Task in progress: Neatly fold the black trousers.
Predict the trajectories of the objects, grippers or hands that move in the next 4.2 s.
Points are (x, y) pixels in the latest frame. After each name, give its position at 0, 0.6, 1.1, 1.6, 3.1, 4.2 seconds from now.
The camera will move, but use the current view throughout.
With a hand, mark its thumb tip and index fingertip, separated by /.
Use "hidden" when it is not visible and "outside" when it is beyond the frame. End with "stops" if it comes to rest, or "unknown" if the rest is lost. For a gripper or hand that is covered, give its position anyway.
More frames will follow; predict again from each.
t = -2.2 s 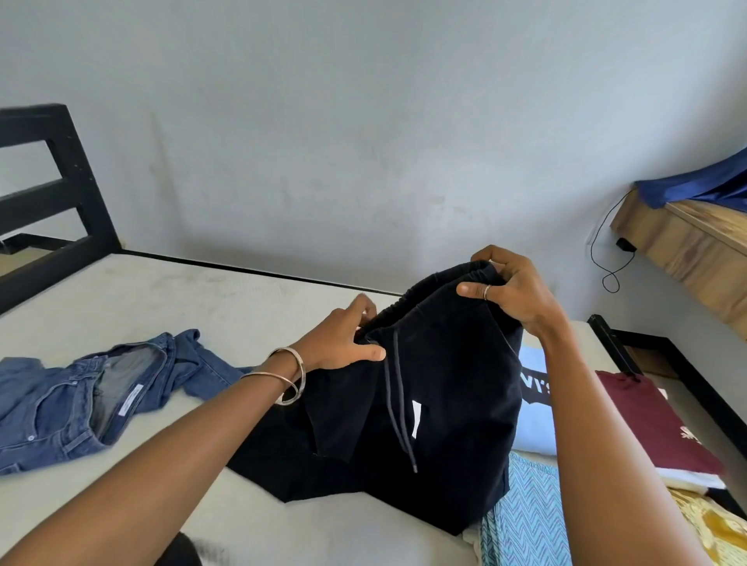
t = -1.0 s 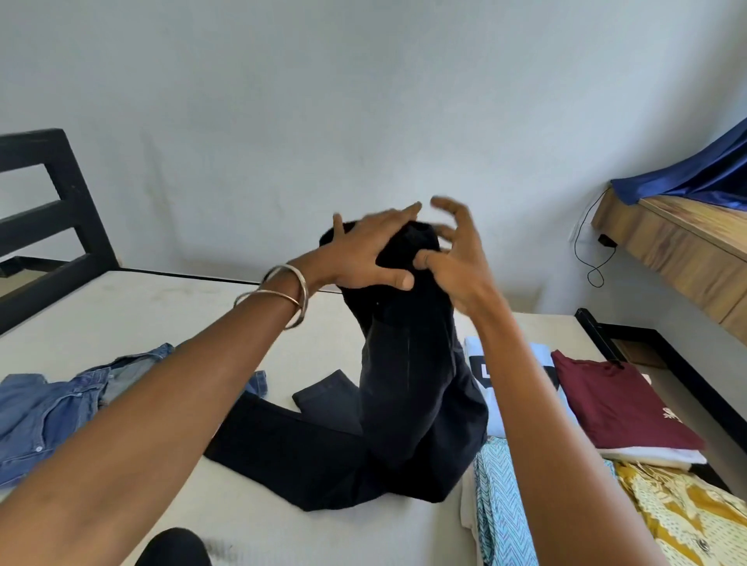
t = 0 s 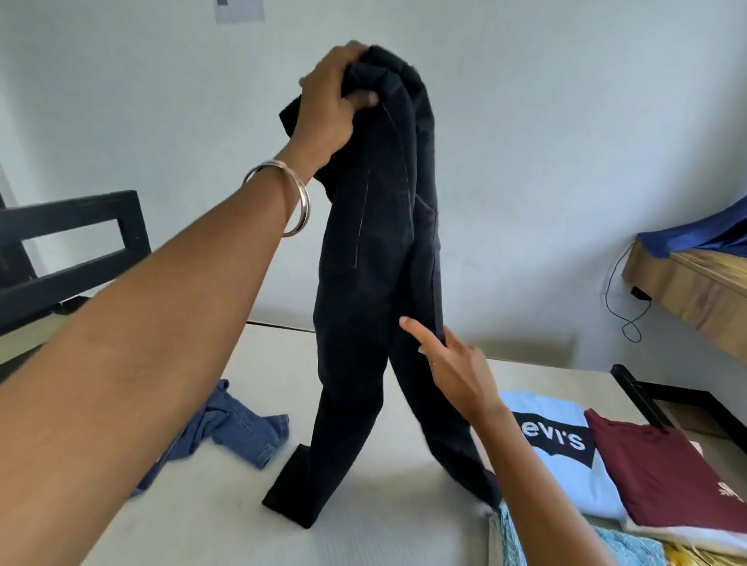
black trousers: (373, 280) (377, 287) (439, 267) (401, 334) (310, 487) (304, 502)
left hand: (369, 98)/(372, 59) (382, 100)/(384, 78) (277, 116)/(273, 93) (230, 243)/(227, 225) (306, 541)/(306, 522) (312, 411)/(284, 402)
right hand: (428, 354)/(403, 317) (385, 364)/(376, 348) (492, 271)/(502, 271) (454, 309)/(463, 296) (391, 529)/(381, 555) (447, 538)/(456, 506)

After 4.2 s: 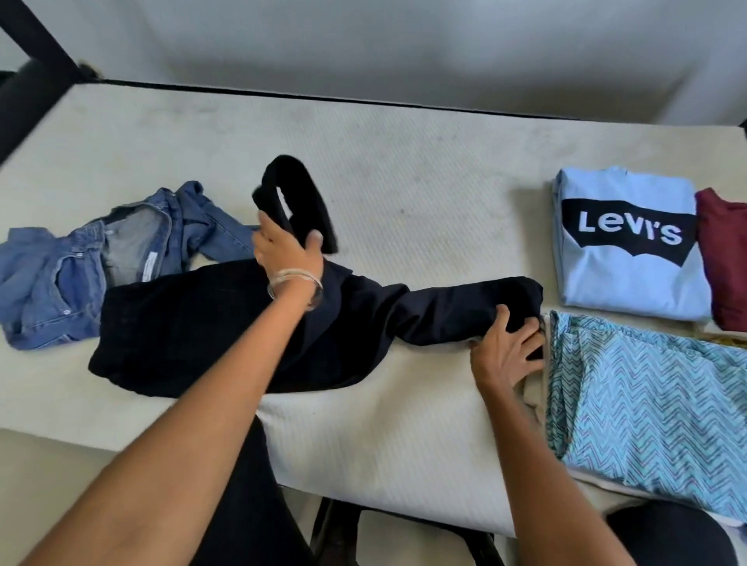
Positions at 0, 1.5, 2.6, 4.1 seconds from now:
black trousers: (321, 327) (359, 331) (359, 331) (361, 320)
left hand: (309, 230)/(270, 219) (473, 392)/(499, 345) (351, 289)/(296, 270) (399, 362)/(379, 317)
right hand: (483, 348)/(497, 319) (627, 311)/(653, 294) (438, 279)/(450, 286) (599, 323)/(649, 317)

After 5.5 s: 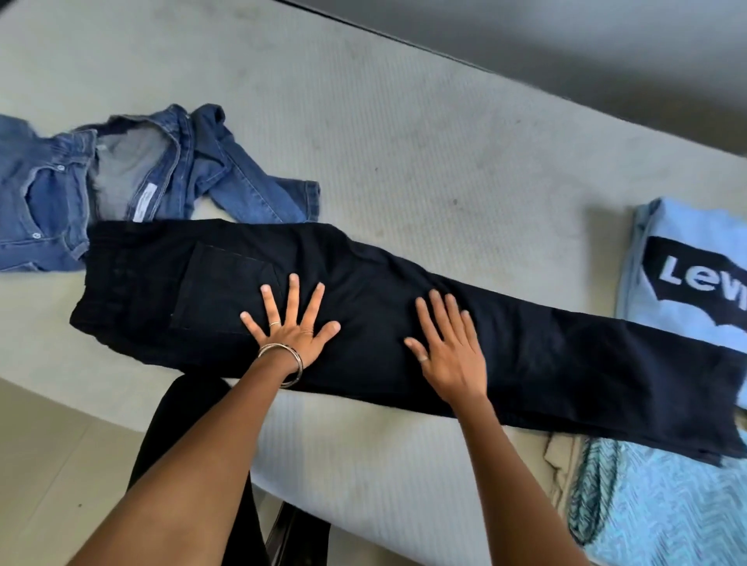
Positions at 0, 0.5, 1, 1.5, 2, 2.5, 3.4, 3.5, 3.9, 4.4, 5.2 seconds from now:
black trousers: (379, 327) (381, 331) (381, 336) (295, 316) (271, 322) (262, 317) (394, 346) (392, 342) (393, 338) (406, 345) (481, 369)
left hand: (335, 318)/(316, 283) (424, 419)/(458, 380) (427, 424)/(452, 385) (160, 246)/(240, 254) (210, 270)/(203, 265) (169, 321)/(138, 295) (338, 345)/(330, 302) (339, 346)/(327, 302) (337, 339)/(328, 290) (288, 308)/(246, 298) (489, 314)/(494, 317)
right hand: (421, 343)/(444, 306) (540, 393)/(525, 425) (627, 376)/(662, 381) (311, 366)/(270, 322) (352, 359)/(349, 326) (380, 342)/(422, 335) (417, 354)/(449, 316) (395, 343)/(416, 307) (405, 318)/(445, 288) (353, 301)/(387, 286) (520, 350)/(502, 338)

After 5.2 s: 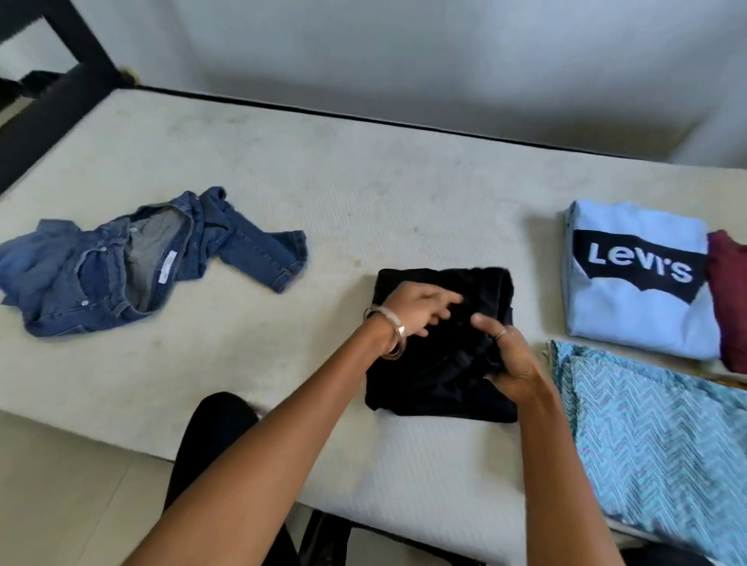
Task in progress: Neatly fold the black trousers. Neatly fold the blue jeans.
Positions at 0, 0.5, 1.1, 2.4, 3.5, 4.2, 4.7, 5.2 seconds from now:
black trousers: (444, 344) (455, 345) (452, 344) (438, 371) (643, 434) (660, 448) (603, 362) (603, 362)
blue jeans: (140, 259) (140, 259) (140, 259) (140, 259) (140, 259) (140, 259) (140, 259) (161, 256)
left hand: (438, 297)/(445, 301) (457, 381)/(443, 337) (408, 351)/(374, 339) (400, 333)/(386, 351) (593, 397)/(577, 363) (574, 364)/(580, 353) (197, 295)/(207, 291) (144, 294)/(129, 298)
right hand: (470, 324)/(460, 321) (518, 356)/(531, 330) (463, 364)/(482, 403) (507, 343)/(504, 363) outside (660, 375)/(644, 358) (317, 297)/(309, 297) (233, 287)/(228, 280)

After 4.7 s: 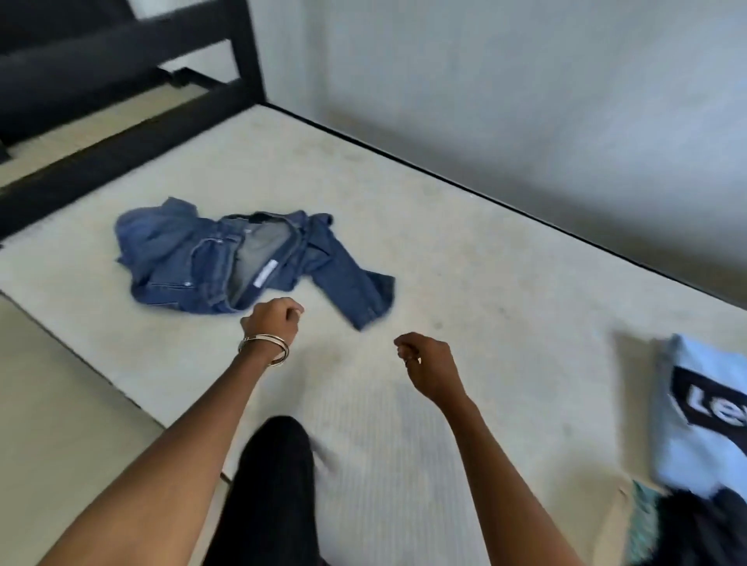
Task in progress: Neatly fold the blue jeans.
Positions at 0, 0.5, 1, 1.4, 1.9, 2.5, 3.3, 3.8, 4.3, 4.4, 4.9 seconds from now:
blue jeans: (245, 259) (242, 250) (267, 293) (513, 433) (659, 451) (745, 425) (635, 377) (663, 435) (727, 324) outside outside
left hand: (292, 313)/(301, 312) (238, 294)/(223, 293) (375, 219)/(379, 202) (375, 269)/(424, 188) (548, 265)/(628, 152) (721, 102)/outside outside/(659, 61) outside unknown
right hand: (409, 353)/(397, 350) (321, 314)/(318, 305) (370, 266)/(370, 243) outside unknown

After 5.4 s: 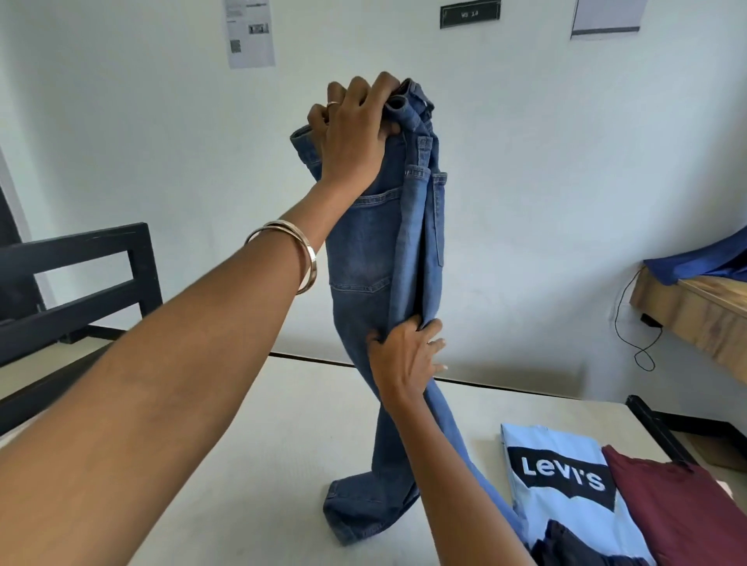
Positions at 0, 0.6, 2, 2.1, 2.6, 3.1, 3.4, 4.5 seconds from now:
blue jeans: (379, 309) (405, 369) (282, 546) (284, 548) (272, 554) (262, 525) (260, 531) (299, 523)
left hand: (376, 116)/(386, 87) (259, 212)/(252, 196) (126, 555)/(107, 564) (123, 565)/outside (323, 540)/(318, 525) (309, 454)/(299, 465) (319, 518)/(269, 534) outside/(411, 548)
right hand: (379, 338)/(408, 336) (482, 371)/(477, 372) outside/(297, 540) outside/(308, 540) (445, 523)/(487, 555) (439, 514)/(444, 501) (428, 529)/(432, 547) (539, 452)/(532, 430)

